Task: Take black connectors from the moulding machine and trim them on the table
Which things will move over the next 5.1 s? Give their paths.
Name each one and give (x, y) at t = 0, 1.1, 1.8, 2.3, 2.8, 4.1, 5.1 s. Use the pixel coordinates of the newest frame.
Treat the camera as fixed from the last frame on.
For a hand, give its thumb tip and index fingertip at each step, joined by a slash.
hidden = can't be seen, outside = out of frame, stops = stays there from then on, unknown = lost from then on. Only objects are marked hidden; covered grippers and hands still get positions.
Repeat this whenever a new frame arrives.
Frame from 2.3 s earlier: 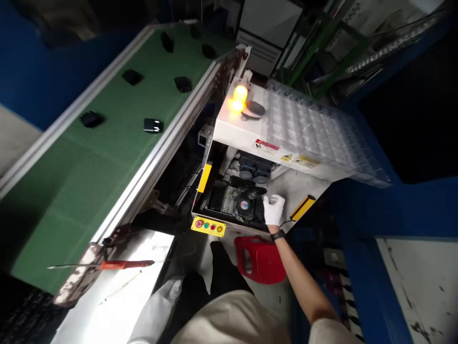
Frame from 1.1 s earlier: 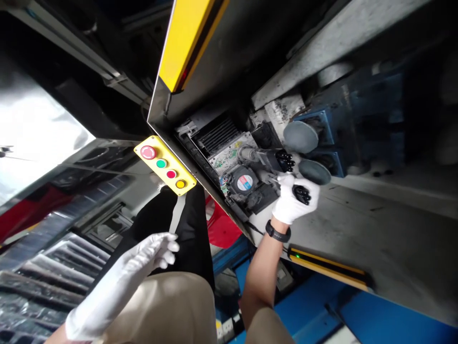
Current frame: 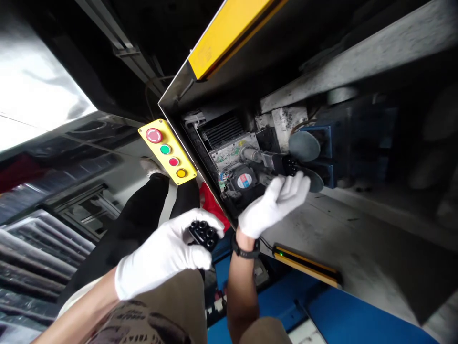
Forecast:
black plastic connector: (204, 234) (186, 236) (182, 236) (180, 236) (178, 242) hidden (89, 205)
black plastic connector: (289, 165) (292, 165) hidden hidden hidden (291, 164) (134, 182)
left hand: (220, 257)/(220, 232) (201, 263)/(205, 229) unknown
right hand: (276, 184)/(304, 177) (282, 146)/(286, 151) unknown

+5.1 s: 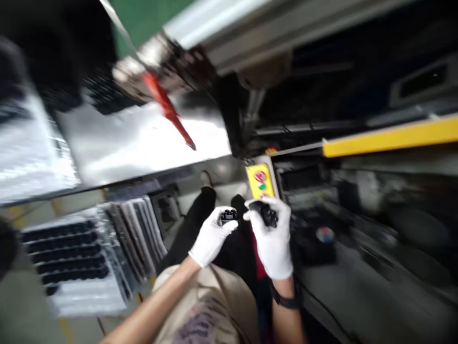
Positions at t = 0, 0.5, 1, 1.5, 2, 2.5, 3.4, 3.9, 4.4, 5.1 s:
black plastic connector: (228, 217) (89, 165) (81, 132) (76, 122) (68, 117) (68, 117) hidden hidden hidden hidden
black plastic connector: (266, 213) (109, 145) (79, 124) (86, 116) (84, 113) (84, 113) hidden hidden hidden hidden
black plastic connector: hidden hidden hidden hidden hidden (115, 123) (120, 177) (240, 276) (274, 261) (360, 289)
black plastic connector: hidden hidden hidden hidden hidden (116, 120) (400, 285) (386, 262) hidden hidden
left hand: (238, 222)/(234, 213) (96, 165)/(90, 164) (93, 140)/(88, 132) (89, 123)/(81, 120) (90, 117)/(94, 117) (116, 128)/(114, 122) (121, 200)/(146, 179) (256, 308)/(249, 255) (295, 287)/(278, 241) (336, 285)/(378, 234)
right hand: (251, 214)/(260, 202) (96, 146)/(91, 141) (88, 131)/(91, 124) (90, 120)/(91, 115) (108, 127)/(109, 123) (119, 118)/(117, 116) (401, 291)/(408, 286) (385, 265)/(390, 258) unknown

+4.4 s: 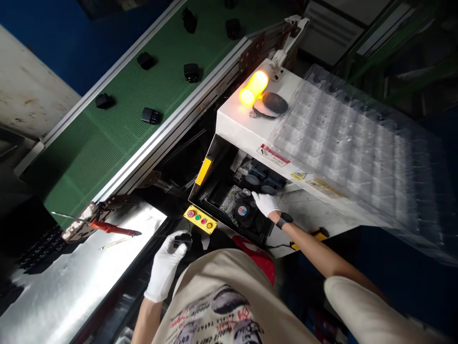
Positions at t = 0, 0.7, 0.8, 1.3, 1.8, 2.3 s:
black plastic connector: (182, 241) (211, 224) (215, 218) (245, 187) (242, 187) (240, 188)
left hand: (188, 241)/(185, 234) (208, 229)/(206, 205) (210, 227)/(210, 200) (210, 238)/(207, 223) (189, 246)/(189, 232) (179, 247)/(180, 237)

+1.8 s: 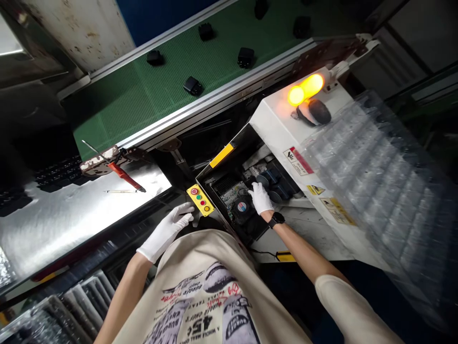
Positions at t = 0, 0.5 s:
left hand: (193, 213)/(192, 203) (182, 211)/(182, 205)

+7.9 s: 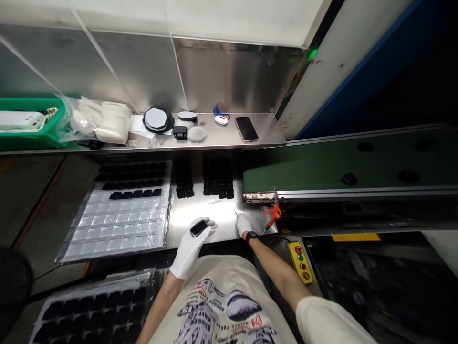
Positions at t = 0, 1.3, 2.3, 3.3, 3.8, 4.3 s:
black plastic connector: (199, 227) (219, 264) (290, 336) (220, 230) (209, 203) (209, 198)
black plastic connector: (349, 179) (349, 179) (349, 179) (349, 179) (349, 179) (335, 175)
cream-handled trimming knife: (238, 215) (232, 258) (268, 297) (243, 244) (235, 226) (235, 226)
left hand: (209, 227)/(207, 220) (233, 287)/(233, 261) outside (225, 222)/(227, 227) (212, 193)/(214, 195) (207, 205)/(210, 208)
right hand: (235, 216)/(237, 217) (225, 272)/(246, 268) outside unknown

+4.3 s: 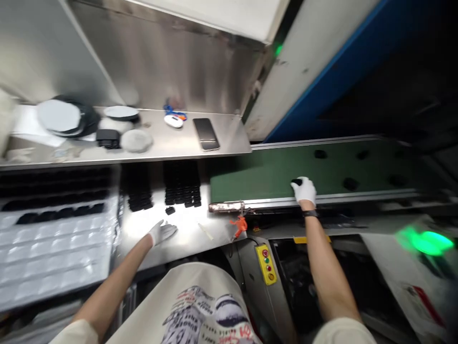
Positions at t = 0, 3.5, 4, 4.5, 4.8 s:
black plastic connector: (321, 154) (269, 182) (175, 250) (163, 271) (163, 288)
cream-handled trimming knife: (205, 230) (205, 230) (197, 228) (208, 236) (217, 242)
left hand: (167, 220)/(171, 222) (226, 223)/(224, 222) (191, 247)/(184, 240) (174, 282)/(174, 264) (165, 316)/(171, 291)
right hand: (294, 184)/(299, 180) (276, 184)/(275, 178) (209, 242)/(202, 239) unknown

